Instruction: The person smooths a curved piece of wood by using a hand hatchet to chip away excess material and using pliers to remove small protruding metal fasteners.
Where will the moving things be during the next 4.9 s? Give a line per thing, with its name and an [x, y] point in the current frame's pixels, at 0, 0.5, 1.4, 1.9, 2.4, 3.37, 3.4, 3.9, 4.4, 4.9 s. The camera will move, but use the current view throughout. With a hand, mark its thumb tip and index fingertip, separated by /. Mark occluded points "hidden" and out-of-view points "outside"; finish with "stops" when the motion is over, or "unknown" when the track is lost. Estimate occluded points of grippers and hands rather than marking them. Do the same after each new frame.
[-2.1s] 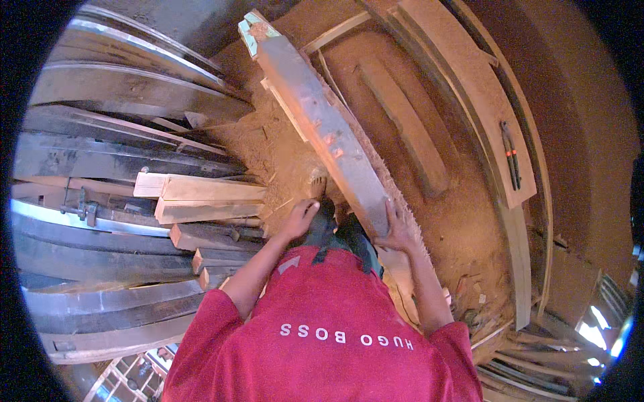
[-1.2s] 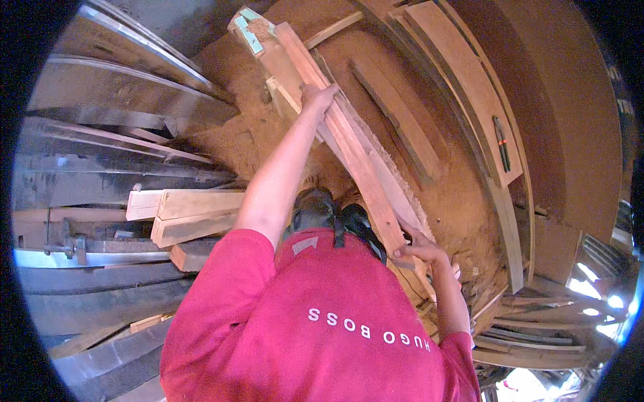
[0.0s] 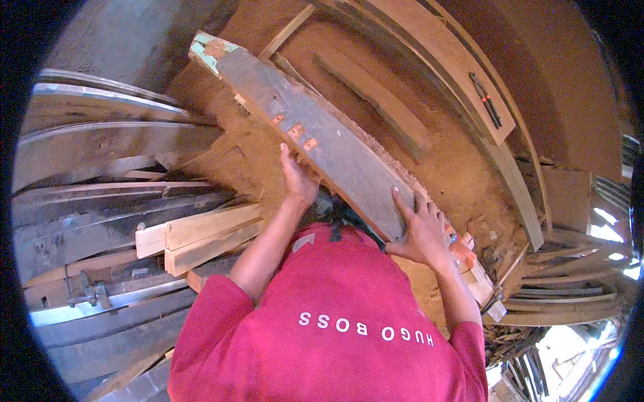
grey notched wooden plank: [322, 141] [327, 148] [328, 162] [330, 159] [327, 155] [333, 174] [335, 175] [350, 188] [350, 176] [352, 165]
left hand: [282, 146]/[305, 141] [293, 138]/[309, 135] [308, 162]/[322, 154] [314, 162]/[321, 157] [267, 116]/[283, 116] [264, 184]/[290, 150] [264, 184]/[289, 150] [291, 170]/[285, 140] [291, 144]/[301, 134] [302, 139]/[312, 140]
right hand: [394, 246]/[398, 190] [385, 252]/[394, 199] [391, 268]/[401, 226] [389, 271]/[403, 222] [389, 274]/[404, 225] [421, 293]/[446, 259] [421, 293]/[446, 259] [431, 301]/[459, 266] [427, 286]/[448, 249] [420, 257]/[429, 220]

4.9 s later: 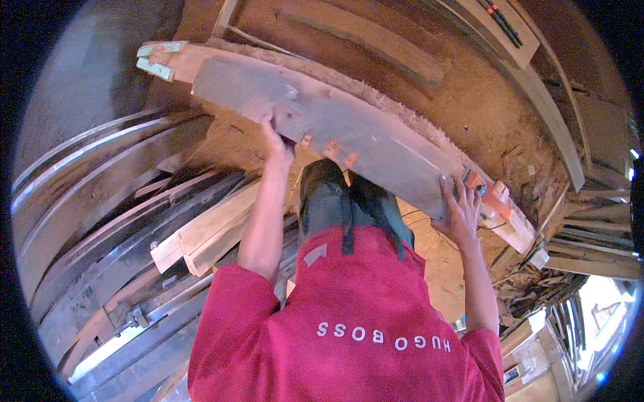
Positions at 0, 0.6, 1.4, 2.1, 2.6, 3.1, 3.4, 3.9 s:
grey notched wooden plank: [332, 126] [405, 151] stops
hand hatchet with dark handle: hidden hidden [546, 278] [548, 260] [552, 262] [550, 272] [554, 278] [545, 264]
left hand: [266, 113]/[282, 107] [262, 175]/[255, 175] [339, 138]/[336, 117] [368, 221]/[354, 204] [382, 240]/[371, 228] [404, 234]/[397, 228] [380, 238]/[371, 230] [389, 235]/[381, 228]
right hand: [440, 222]/[445, 177] [441, 125]/[448, 104] [456, 261]/[454, 259] [525, 251]/[529, 254] [530, 251]/[531, 253] [534, 245]/[533, 245] [539, 247]/[538, 247] [526, 239]/[524, 237]

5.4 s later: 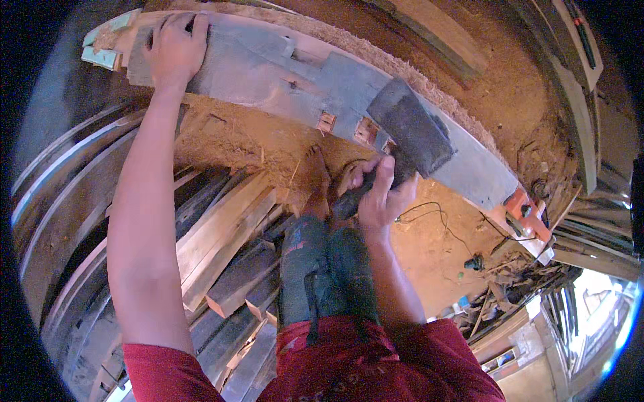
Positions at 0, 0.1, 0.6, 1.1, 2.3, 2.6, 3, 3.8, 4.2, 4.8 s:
hand hatchet with dark handle: [401, 146] [398, 141] [390, 127] [325, 128] [306, 122] [414, 147] [495, 202] [568, 204] [547, 209] [475, 208]
left hand: [202, 18]/[189, 12] [201, 18]/[187, 13] [199, 17]/[185, 13] [204, 14]/[193, 18] [194, 19]/[186, 22] [195, 18]/[187, 18] [191, 21]/[178, 16] [197, 34]/[188, 31] [195, 27]/[181, 26] [186, 10]/[169, 9]
right hand: [385, 154]/[381, 157] [384, 159]/[382, 161] [378, 160]/[373, 165] [355, 157]/[358, 156] [346, 153]/[347, 156] [414, 170]/[413, 175] [484, 223]/[488, 223] [474, 214]/[480, 215] [452, 216]/[447, 220] [414, 202]/[414, 196]

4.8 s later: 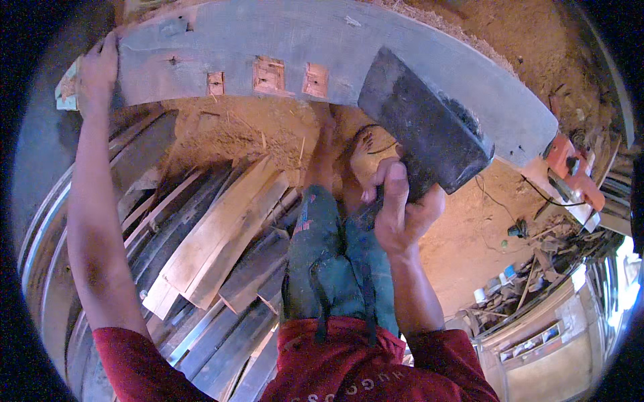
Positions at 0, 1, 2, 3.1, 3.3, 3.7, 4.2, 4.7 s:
hand hatchet with dark handle: [418, 136] [413, 130] [522, 218] [590, 202] [589, 203] hidden hidden [416, 61]
wooden-handled chisel: [592, 216] [592, 216] [592, 216] hidden hidden hidden hidden [62, 124]
left hand: [113, 35]/[105, 39] [116, 30]/[107, 37] outside [470, 218]/[458, 204] [525, 221]/[520, 202] [612, 232]/[613, 204] unknown
right hand: [394, 164]/[398, 155] [386, 156]/[377, 167] [499, 240]/[514, 236] [579, 205]/[581, 209] [577, 206]/[580, 208] [628, 209]/[635, 212] unknown

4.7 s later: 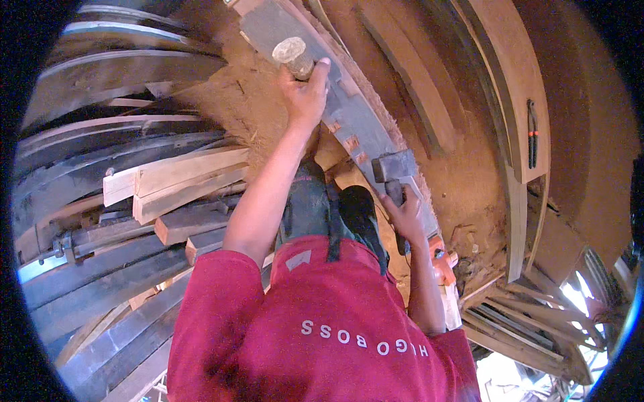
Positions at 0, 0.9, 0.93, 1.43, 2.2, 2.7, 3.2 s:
hand hatchet with dark handle: [394, 176] [415, 108] [429, 93] [423, 116] [419, 133] [408, 156] [411, 155]
wooden-handled chisel: [300, 66] [307, 69] [309, 70] [305, 67] [325, 92] [344, 107] hidden
left hand: [325, 61]/[313, 58] [330, 72]/[319, 64] [330, 73]/[319, 64] [338, 73]/[327, 60] [315, 42]/[311, 45] [337, 40]/[329, 45] unknown
right hand: [385, 196]/[395, 195] [395, 162]/[414, 129] [397, 149]/[421, 108] [383, 68]/[399, 14] [399, 155]/[410, 150] [388, 176]/[397, 173] [391, 174]/[399, 172]

